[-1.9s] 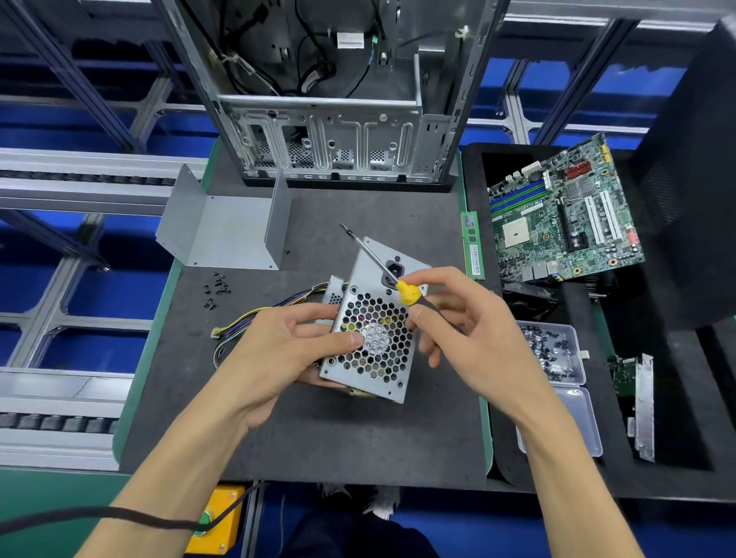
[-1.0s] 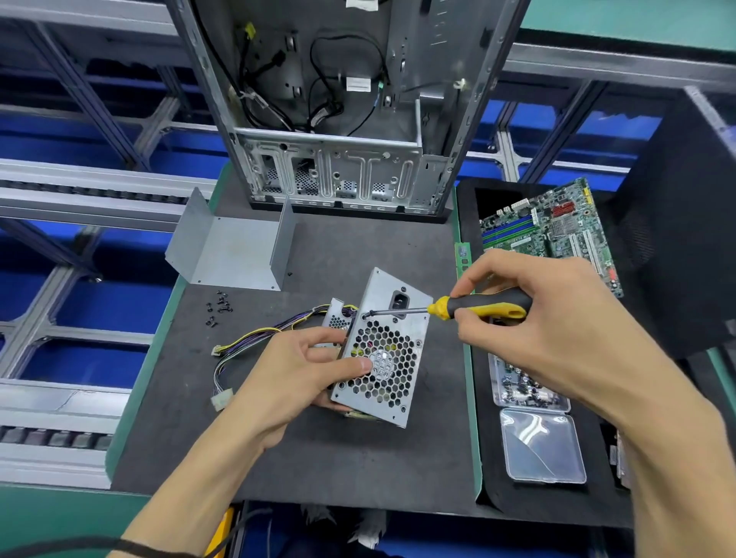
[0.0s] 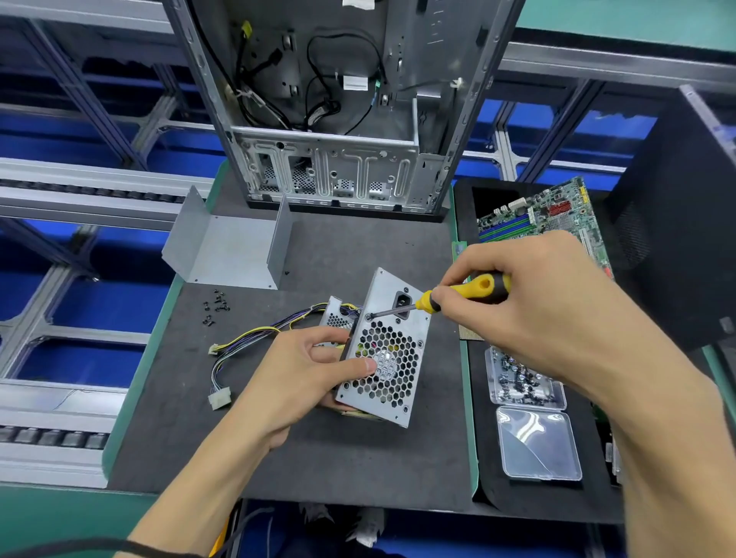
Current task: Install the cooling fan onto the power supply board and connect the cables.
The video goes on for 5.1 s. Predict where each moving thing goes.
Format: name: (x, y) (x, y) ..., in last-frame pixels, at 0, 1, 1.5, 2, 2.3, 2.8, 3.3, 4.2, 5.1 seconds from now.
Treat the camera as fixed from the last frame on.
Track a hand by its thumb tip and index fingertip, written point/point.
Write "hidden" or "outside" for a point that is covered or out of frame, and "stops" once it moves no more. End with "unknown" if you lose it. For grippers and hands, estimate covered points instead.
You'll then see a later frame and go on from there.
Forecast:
open metal power supply with fan and cables: (377, 350) (381, 351) (379, 351) (377, 351) (376, 350) (375, 350) (379, 350) (391, 361) (393, 361)
yellow and black screwdriver: (428, 301) (408, 300) (394, 296) (404, 301) (405, 302) (417, 298) (406, 310) (435, 310) (442, 308)
small black screw: (369, 316) (373, 321) (370, 319) (367, 319) (365, 318) (363, 320) (366, 322) (383, 333) (389, 330)
left hand: (375, 365)/(366, 341) (380, 366)/(370, 343) (378, 367)/(371, 346) (377, 365)/(367, 344) (375, 365)/(368, 346) (372, 365)/(364, 344) (375, 366)/(372, 348) (389, 374)/(381, 357) (388, 377)/(379, 356)
right hand: (437, 296)/(447, 309) (386, 254)/(409, 274) (397, 289)/(424, 287) (386, 258)/(435, 287) (434, 305)/(429, 293) (419, 268)/(449, 285) (400, 290)/(460, 306) (430, 300)/(475, 304) (424, 321)/(468, 319)

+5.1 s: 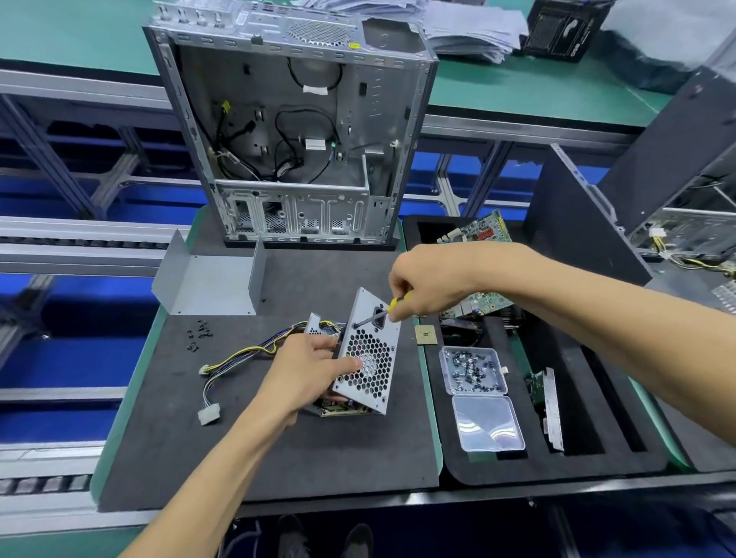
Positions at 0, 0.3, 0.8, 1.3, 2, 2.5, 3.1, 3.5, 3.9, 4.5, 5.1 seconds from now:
open metal power supply with fan and cables: (361, 356) (364, 357) (368, 365) (366, 363) (365, 362) (364, 361) (361, 366) (343, 369) (348, 375) (346, 387) (346, 387)
yellow and black screwdriver: (393, 305) (396, 302) (403, 318) (402, 317) (413, 314) (414, 322) (431, 328) (397, 288) (343, 302) (241, 302) (235, 302)
small black screw: (355, 326) (359, 326) (370, 335) (367, 333) (366, 333) (367, 333) (379, 337) hidden hidden hidden hidden
left hand: (358, 367)/(349, 353) (362, 367)/(355, 352) (371, 373)/(364, 353) (367, 373)/(362, 354) (367, 367)/(349, 351) (366, 369)/(348, 352) (375, 376)/(360, 376) (384, 393)/(370, 377) (389, 372)/(361, 380) (186, 354)/(188, 352) (192, 346)/(193, 344)
right hand: (381, 314)/(413, 312) (386, 311)/(412, 309) (398, 309)/(426, 324) (394, 311)/(426, 327) (412, 320)/(437, 326) (404, 316)/(428, 341) (420, 324)/(439, 343) (391, 292)/(400, 299) (340, 306)/(345, 312) (235, 307)/(243, 305) (228, 306)/(236, 305)

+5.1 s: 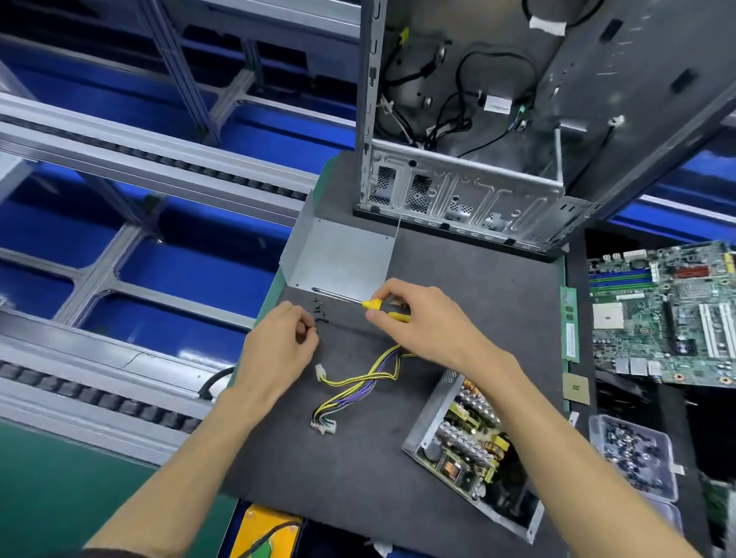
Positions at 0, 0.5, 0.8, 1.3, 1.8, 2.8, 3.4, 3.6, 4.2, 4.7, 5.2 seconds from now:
open metal power supply with fan and cables: (477, 449) (477, 449) (477, 449) (477, 449) (487, 433) (492, 415) (498, 424) (494, 418) (490, 417) (488, 415) (484, 412)
yellow and black screwdriver: (373, 305) (439, 310) (494, 339) (580, 413) (676, 479) (683, 555) (650, 545) (647, 547) outside outside (630, 540)
small black screw: hidden (369, 288) (422, 308) (509, 378) (610, 401) (586, 535) (563, 527) (570, 534) (571, 545) (571, 546) (558, 533)
left hand: (308, 331)/(310, 330) (356, 291)/(363, 284) (416, 314)/(424, 304) (505, 375)/(513, 367) (543, 516)/(517, 479) (492, 455)/(496, 433) (491, 453)/(512, 459) (489, 451)/(499, 441) (487, 449)/(492, 436) (487, 449)/(493, 435) (480, 447)/(485, 429)
right hand: (366, 309)/(373, 308) (435, 314)/(438, 317) (486, 343)/(491, 349) (570, 416)/(576, 420) (675, 489)/(666, 477) outside (659, 556)/(667, 544) (653, 547)/outside (640, 517)/outside (627, 529)/outside (633, 530)/(668, 546)

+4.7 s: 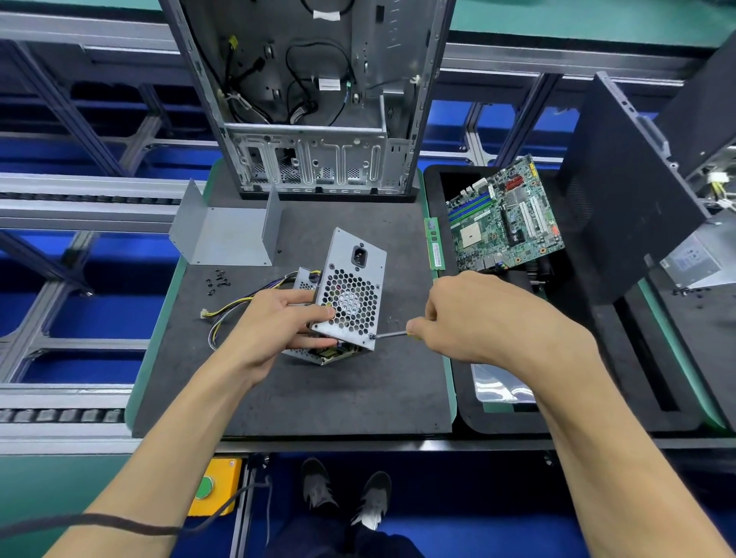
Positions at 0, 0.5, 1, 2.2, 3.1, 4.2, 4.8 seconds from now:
yellow and black screwdriver: (413, 330) (413, 325) (407, 329) (402, 324) (401, 317) (406, 322) (405, 325)
right hand: (411, 319)/(450, 331) (411, 316)/(437, 321) (398, 314)/(432, 326) (405, 332)/(423, 331) (404, 310)/(427, 310) (406, 325)/(424, 319) (399, 313)/(426, 318)

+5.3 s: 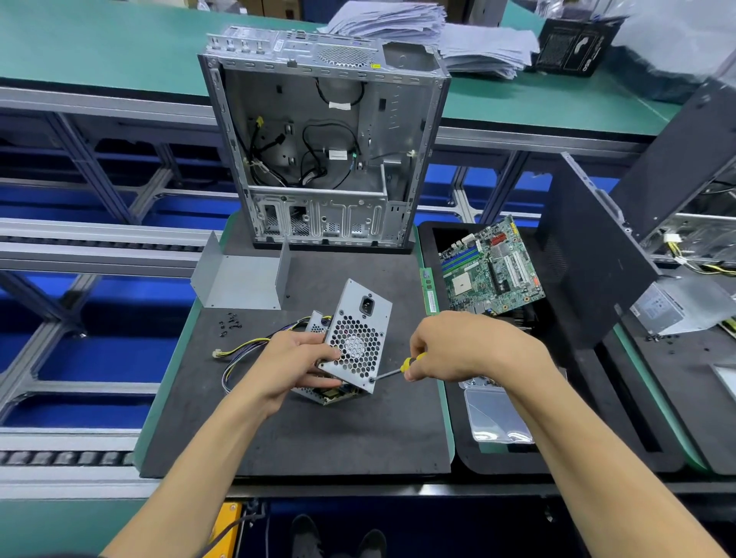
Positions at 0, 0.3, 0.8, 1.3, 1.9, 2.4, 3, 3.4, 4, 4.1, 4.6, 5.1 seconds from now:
open metal power supply with fan and cables: (348, 343) (350, 343) (350, 344) (353, 345) (358, 355) (369, 366) (374, 376) stops
yellow and black screwdriver: (407, 366) (407, 370) (405, 368) (414, 373) (416, 313) (421, 330) (318, 300) (276, 297) (277, 297) (278, 296) (292, 294) (329, 306)
small black screw: hidden hidden hidden hidden hidden hidden hidden hidden hidden hidden (233, 317) (277, 290)
left hand: (339, 357)/(348, 352) (340, 356)/(349, 351) (340, 359)/(350, 352) (343, 359)/(351, 356) (394, 372)/(373, 366) (425, 391)/(397, 382) (250, 316)/(258, 318) (199, 339)/(206, 331) (227, 315)/(231, 318) (227, 315)/(229, 319) (228, 305)/(231, 306) (270, 293)/(278, 286)
right hand: (403, 371)/(425, 372) (404, 373)/(426, 387) (398, 373)/(415, 364) (410, 377)/(431, 385) (410, 321)/(418, 323) (418, 337)/(423, 339) (317, 307)/(318, 305) (275, 301)/(275, 299) (276, 301)/(278, 299) (277, 300)/(279, 299) (292, 301)/(291, 298) (329, 317)/(326, 312)

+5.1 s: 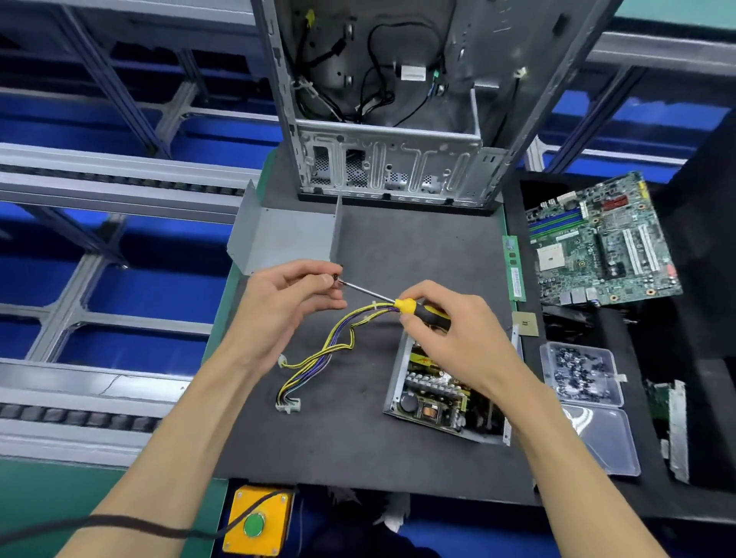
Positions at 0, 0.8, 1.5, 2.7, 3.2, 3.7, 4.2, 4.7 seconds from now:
open metal power supply with fan and cables: (451, 384) (451, 384) (446, 369) (433, 343) stops
yellow and black screwdriver: (406, 305) (495, 347) (603, 360) (559, 402) (544, 399) (543, 412) (534, 406) (525, 405)
small black screw: (338, 280) (431, 315) (539, 299) (462, 402) (458, 403) (466, 407) (464, 412) (457, 413)
left hand: (328, 281)/(340, 275) (417, 307)/(436, 312) (538, 435)/(475, 390) (430, 414)/(423, 378) (436, 414)/(427, 387) (437, 413)/(430, 387) (439, 412)/(432, 390) (432, 409)/(429, 386)
right hand: (406, 318)/(402, 313) (491, 358)/(489, 354) (592, 367)/(596, 367) (564, 418)/(571, 409) (550, 415)/(554, 401) (540, 430)/(551, 399) (533, 419)/(560, 409) (513, 412)/(556, 411)

